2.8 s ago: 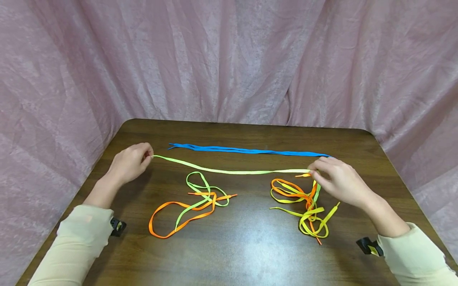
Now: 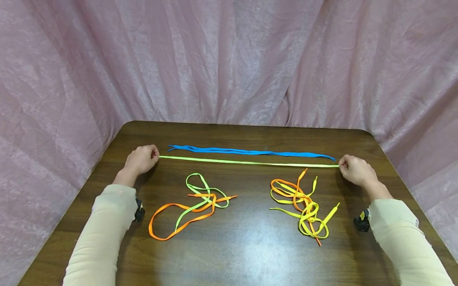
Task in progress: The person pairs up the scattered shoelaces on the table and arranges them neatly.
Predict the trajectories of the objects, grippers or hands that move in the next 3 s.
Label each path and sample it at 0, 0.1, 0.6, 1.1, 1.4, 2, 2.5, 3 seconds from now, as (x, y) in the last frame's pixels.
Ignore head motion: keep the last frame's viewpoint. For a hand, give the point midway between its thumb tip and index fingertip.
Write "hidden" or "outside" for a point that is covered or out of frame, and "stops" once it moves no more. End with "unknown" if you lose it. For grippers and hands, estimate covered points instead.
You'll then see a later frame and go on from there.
left hand: (154, 157) (155, 157) (159, 159) (163, 158) (163, 158) (162, 159) (158, 162) (165, 161)
right hand: (338, 166) (337, 167) (337, 167) (338, 167) (337, 167) (335, 167) (330, 165) (303, 163)

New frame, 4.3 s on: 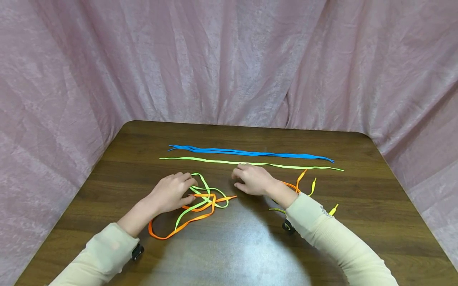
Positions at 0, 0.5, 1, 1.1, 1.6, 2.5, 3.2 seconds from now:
neon green shoelace: (204, 191) (204, 191) (205, 192) (205, 192) (208, 193) (227, 195) (226, 191)
left hand: (194, 192) (196, 198) (196, 198) (197, 198) (205, 198) (222, 196) (217, 196)
right hand: (233, 181) (217, 188) (218, 187) (219, 186) (228, 181) (242, 177) (247, 176)

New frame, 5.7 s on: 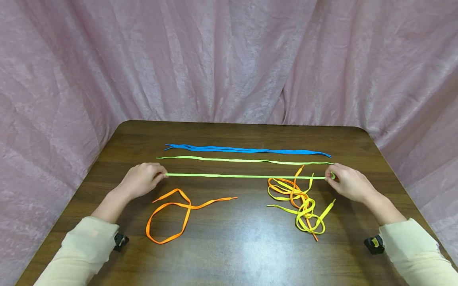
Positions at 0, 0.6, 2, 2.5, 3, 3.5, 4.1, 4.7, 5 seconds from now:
neon green shoelace: (245, 176) (246, 175) (248, 166) (248, 163) stops
left hand: (165, 176) (153, 172) (154, 163) (157, 159) stops
right hand: (324, 179) (336, 179) (339, 169) (335, 165) (331, 164) stops

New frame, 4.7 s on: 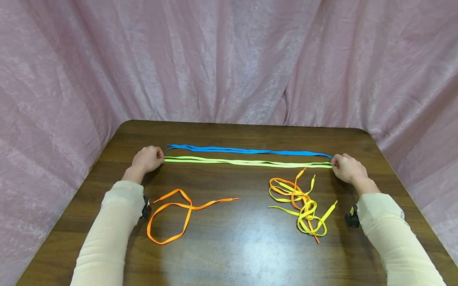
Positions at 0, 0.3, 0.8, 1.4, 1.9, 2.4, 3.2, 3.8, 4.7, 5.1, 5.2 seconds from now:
left hand: (161, 160) (160, 160) (160, 160) (172, 159) (187, 165) (203, 173) (231, 178) (256, 180) (270, 188) (270, 190) (269, 192)
right hand: (331, 166) (331, 166) (328, 164) (302, 171) (294, 179) (294, 181) (304, 170) (307, 168) (305, 168) (311, 168) (315, 168)

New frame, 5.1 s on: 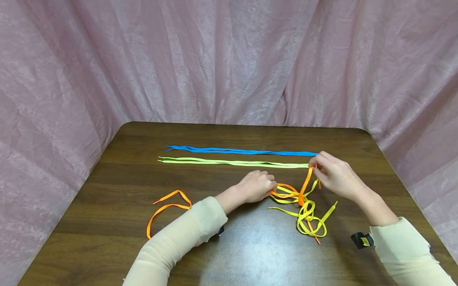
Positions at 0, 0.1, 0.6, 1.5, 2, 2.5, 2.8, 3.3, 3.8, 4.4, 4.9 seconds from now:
orange shoelace: (293, 192) (292, 193) (287, 196) (279, 185) (272, 185) (272, 188) (272, 186) (267, 182) (260, 180) (254, 179) (251, 176)
yellow shoelace: (286, 194) (285, 195) (279, 200) (267, 196) (256, 193) (250, 192) stops
left hand: (269, 191) (268, 193) (258, 195) (230, 191) (216, 192) (199, 199) (188, 196) (172, 186) (160, 177) (155, 172) (156, 170)
right hand: (310, 169) (314, 168) (331, 170) (346, 175) (353, 175) (358, 176) (360, 177) (358, 179) (356, 182) (351, 182) (343, 178)

